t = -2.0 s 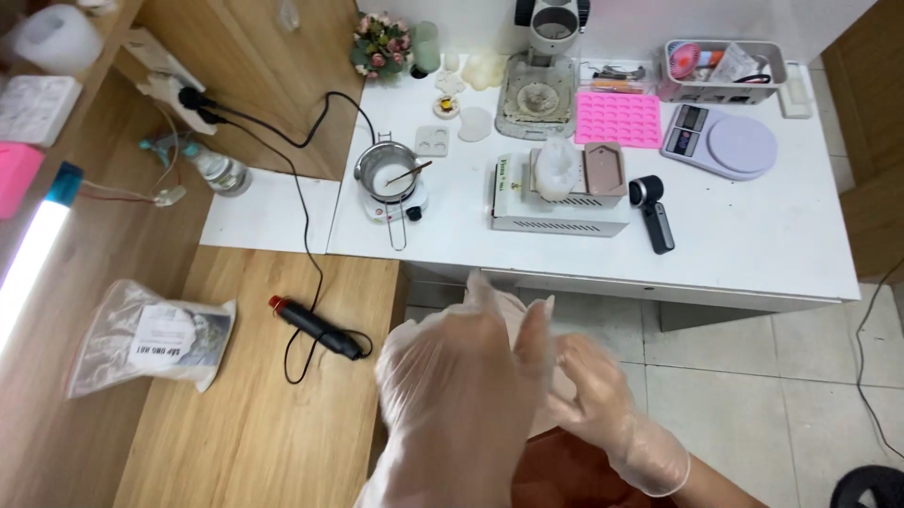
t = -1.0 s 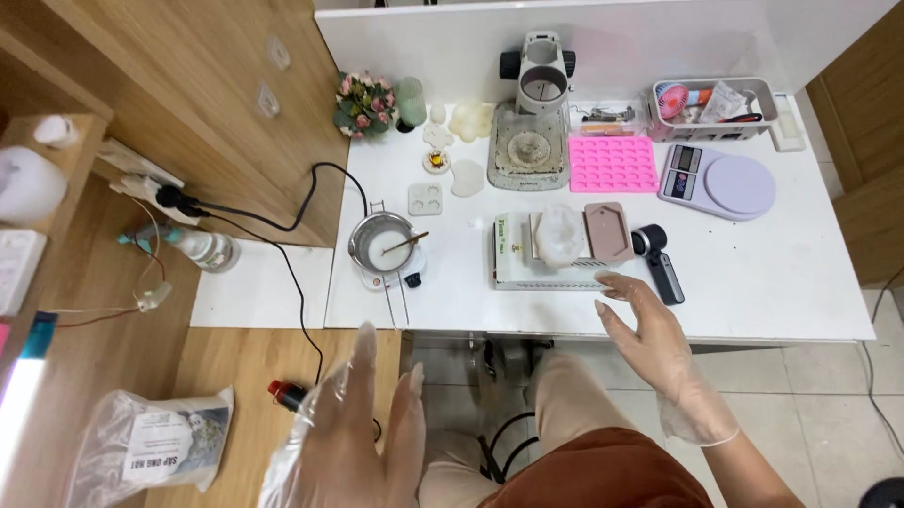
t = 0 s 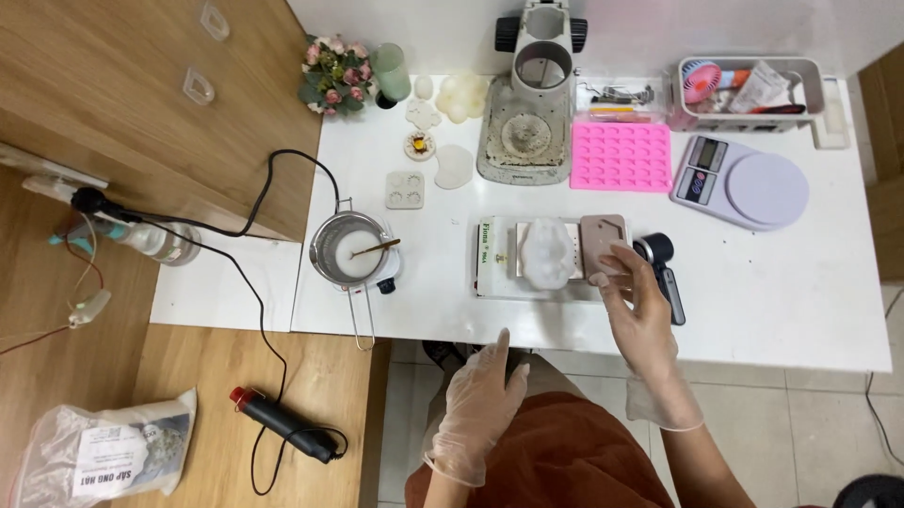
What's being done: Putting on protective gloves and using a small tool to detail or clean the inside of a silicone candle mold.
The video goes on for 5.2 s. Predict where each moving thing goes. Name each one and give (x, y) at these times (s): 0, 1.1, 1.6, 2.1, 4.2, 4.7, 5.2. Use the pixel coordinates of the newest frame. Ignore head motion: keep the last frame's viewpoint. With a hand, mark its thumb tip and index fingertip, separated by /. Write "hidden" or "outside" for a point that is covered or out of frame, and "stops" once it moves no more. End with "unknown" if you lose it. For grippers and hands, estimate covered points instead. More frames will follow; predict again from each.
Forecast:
left hand: (524, 367)/(499, 330) (510, 388)/(497, 313) (498, 370)/(491, 327) (369, 396)/(368, 373) unknown
right hand: (603, 284)/(617, 250) (538, 356)/(512, 317) (521, 324)/(499, 300) (400, 283)/(386, 291) (629, 121)/(626, 121) (626, 140)/(625, 135) (675, 114)/(672, 125)

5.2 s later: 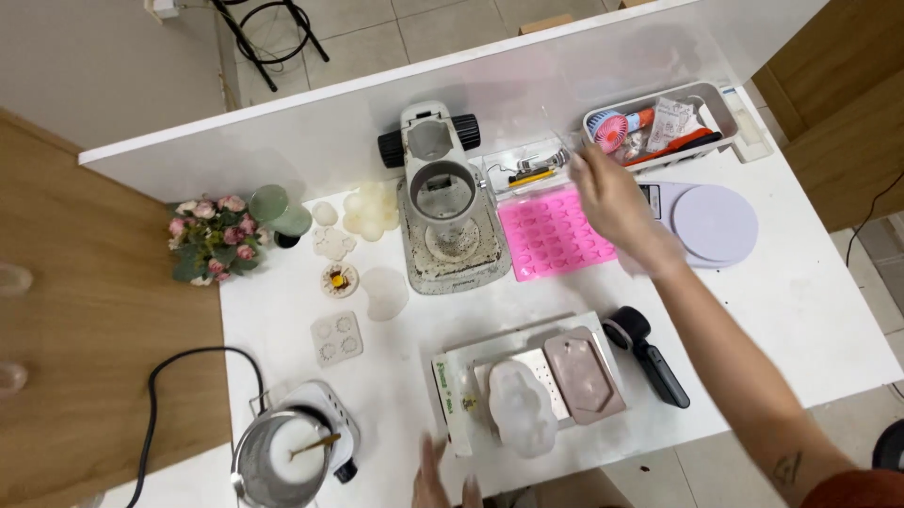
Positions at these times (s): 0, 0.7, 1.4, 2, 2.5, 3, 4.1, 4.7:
translucent white silicone candle mold: (521, 406) (524, 423) outside outside hidden hidden outside outside
yellow craft tool with white tips: (531, 178) (531, 178) (531, 178) (531, 178) (531, 178) (500, 195) outside outside
awl with wooden handle: (568, 150) (554, 411) outside (567, 221) (536, 251) stops
right hand: (575, 170)/(576, 178) (506, 416)/(547, 373) outside (562, 223)/(561, 215) (503, 169)/(501, 162) (513, 200)/(504, 185) outside/(364, 500) outside

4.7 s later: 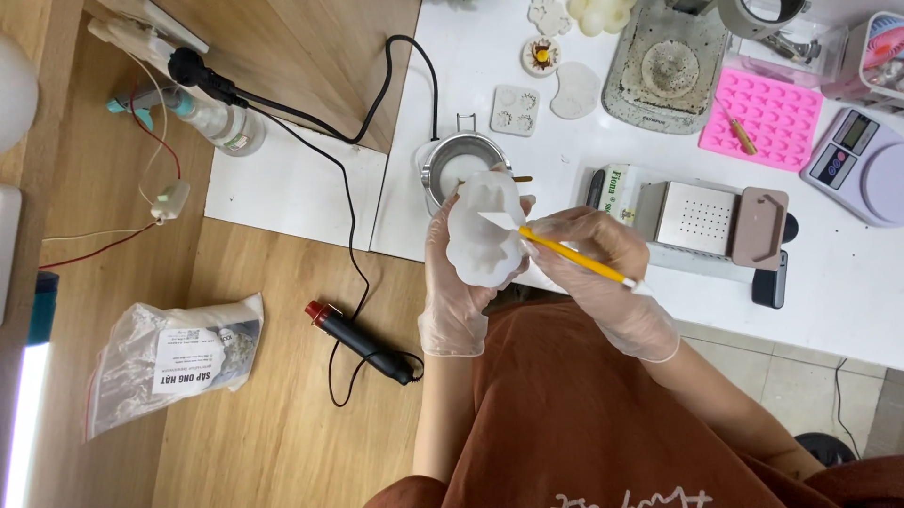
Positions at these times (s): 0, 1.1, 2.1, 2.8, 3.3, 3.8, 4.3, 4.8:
translucent white silicone candle mold: (486, 229) (468, 230) (468, 229) (471, 229) (474, 228) (469, 229) (462, 230) (431, 251)
yellow craft tool with white tips: (568, 254) (510, 245) (508, 224) (504, 209) (516, 202) (509, 209) (522, 196) (471, 148)
left hand: (449, 196)/(495, 173) (430, 204)/(462, 197) (436, 205)/(464, 199) (446, 205)/(452, 195) (446, 202)/(449, 196) (443, 205)/(446, 199) (452, 206)/(445, 187) (415, 226)/(414, 211)
right hand: (535, 251)/(550, 240) (478, 235)/(498, 238) (479, 213)/(494, 219) (477, 199)/(491, 208) (484, 195)/(495, 205) (482, 202)/(498, 208) (492, 193)/(507, 199) (450, 169)/(449, 165)

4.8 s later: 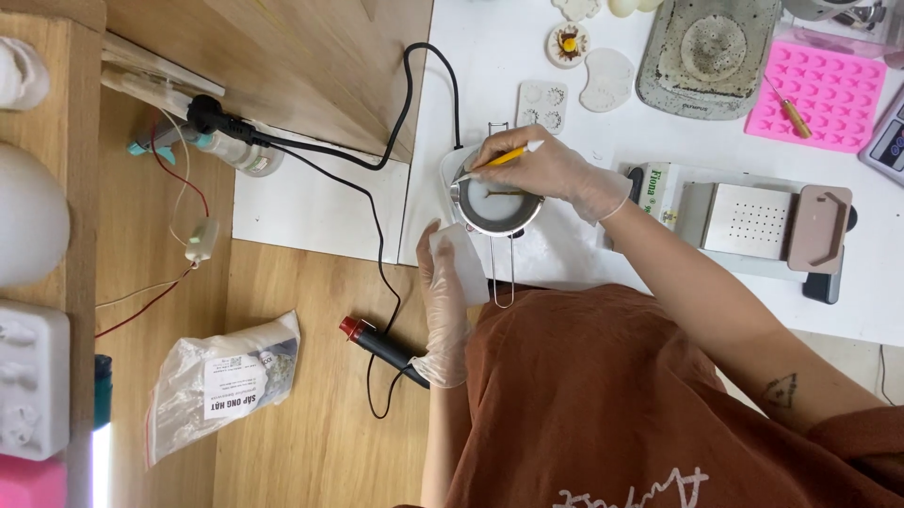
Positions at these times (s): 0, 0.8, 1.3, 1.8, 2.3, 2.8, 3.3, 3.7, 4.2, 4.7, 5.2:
translucent white silicone candle mold: (460, 264) (471, 262) (464, 265) (468, 259) (491, 241) (500, 238) (494, 245) (486, 239) (564, 244) (709, 197) (698, 231)
yellow craft tool with white tips: (501, 159) (512, 159) (514, 155) (547, 170) (544, 254) (540, 234) (557, 227) (574, 213) (761, 216) outside outside
left hand: (444, 240)/(441, 220) (441, 241)/(451, 219) (430, 245)/(445, 223) (430, 241)/(465, 224) (467, 226)/(472, 206) (469, 226)/(468, 206) (478, 223)/(474, 196) (447, 213)/(483, 192) (525, 190)/(591, 159) (654, 142)/(777, 162) (645, 179)/(733, 135)
right hand: (478, 178)/(475, 173) (485, 179)/(480, 173) (486, 180)/(485, 175) (507, 199)/(504, 194) (510, 233)/(525, 233) (517, 223)/(531, 221) (522, 218)/(535, 222) (538, 207)/(548, 212) (718, 185)/(718, 186) outside outside

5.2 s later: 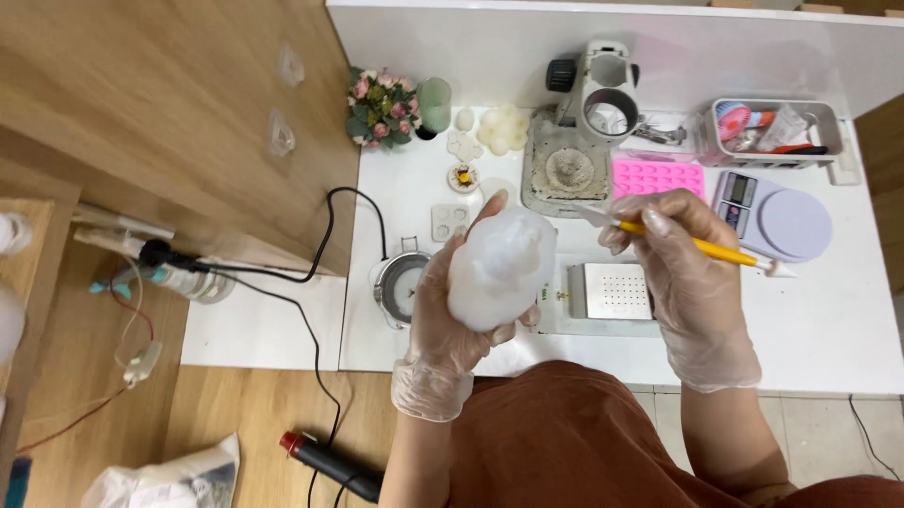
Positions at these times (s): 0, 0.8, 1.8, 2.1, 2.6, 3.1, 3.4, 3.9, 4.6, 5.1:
translucent white silicone candle mold: (501, 268) (382, 311) (350, 318) (365, 305) (375, 294) (378, 292) (377, 287) (382, 278) (378, 265) (380, 270)
yellow craft tool with white tips: (684, 241) (526, 296) (477, 302) (480, 294) (469, 299) (464, 308) (461, 304) (463, 307) (465, 295) (456, 295)
left hand: (449, 236)/(507, 202) (337, 333)/(372, 256) (304, 342)/(339, 264) (327, 324)/(351, 257) (337, 293)/(361, 257) (334, 284)/(363, 280) (338, 274)/(380, 275) (351, 254)/(383, 267) (346, 256)/(375, 237) (336, 280)/(379, 244)
right hand: (654, 212)/(648, 217) (485, 292)/(488, 289) (438, 304)/(447, 299) (439, 298)/(447, 295) (432, 305)/(440, 301) (429, 306)/(435, 301) (426, 304)/(432, 297) (427, 303)/(434, 302) (434, 293)/(436, 295) (425, 293)/(432, 302)

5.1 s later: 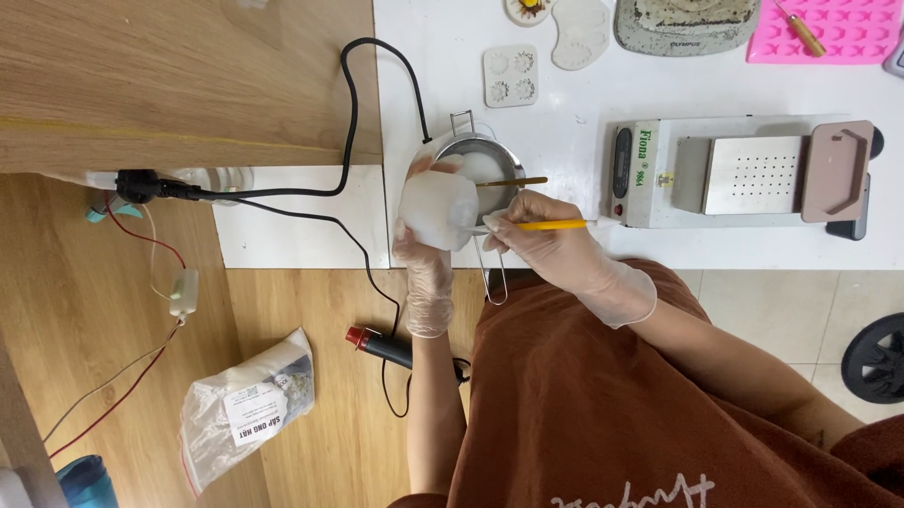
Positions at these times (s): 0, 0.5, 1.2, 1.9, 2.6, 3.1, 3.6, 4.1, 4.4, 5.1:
translucent white silicone candle mold: (439, 209) (439, 200) (440, 195) (436, 222) (442, 225) (444, 206) (451, 188) (438, 204) (440, 208) (437, 211)
yellow craft tool with white tips: (538, 226) (524, 249) (543, 231) (550, 259) (555, 259) (535, 271) (524, 266) (549, 248) (545, 248) (535, 261)
left hand: (390, 247)/(428, 158) (397, 231)/(425, 155) (392, 219)/(427, 151) (384, 265)/(419, 190) (387, 259)/(434, 180) (397, 227)/(436, 156) (419, 189)/(440, 144) (393, 224)/(432, 152) (387, 231)/(432, 156) (386, 226)/(435, 160)
right hand: (498, 226)/(505, 233) (481, 243)/(494, 242) (493, 226)/(502, 225) (498, 251)/(508, 255) (499, 255)/(507, 259) (490, 248)/(507, 244) (484, 240)/(502, 239) (498, 238)/(508, 235) (493, 249)/(505, 244) (487, 253)/(499, 242)

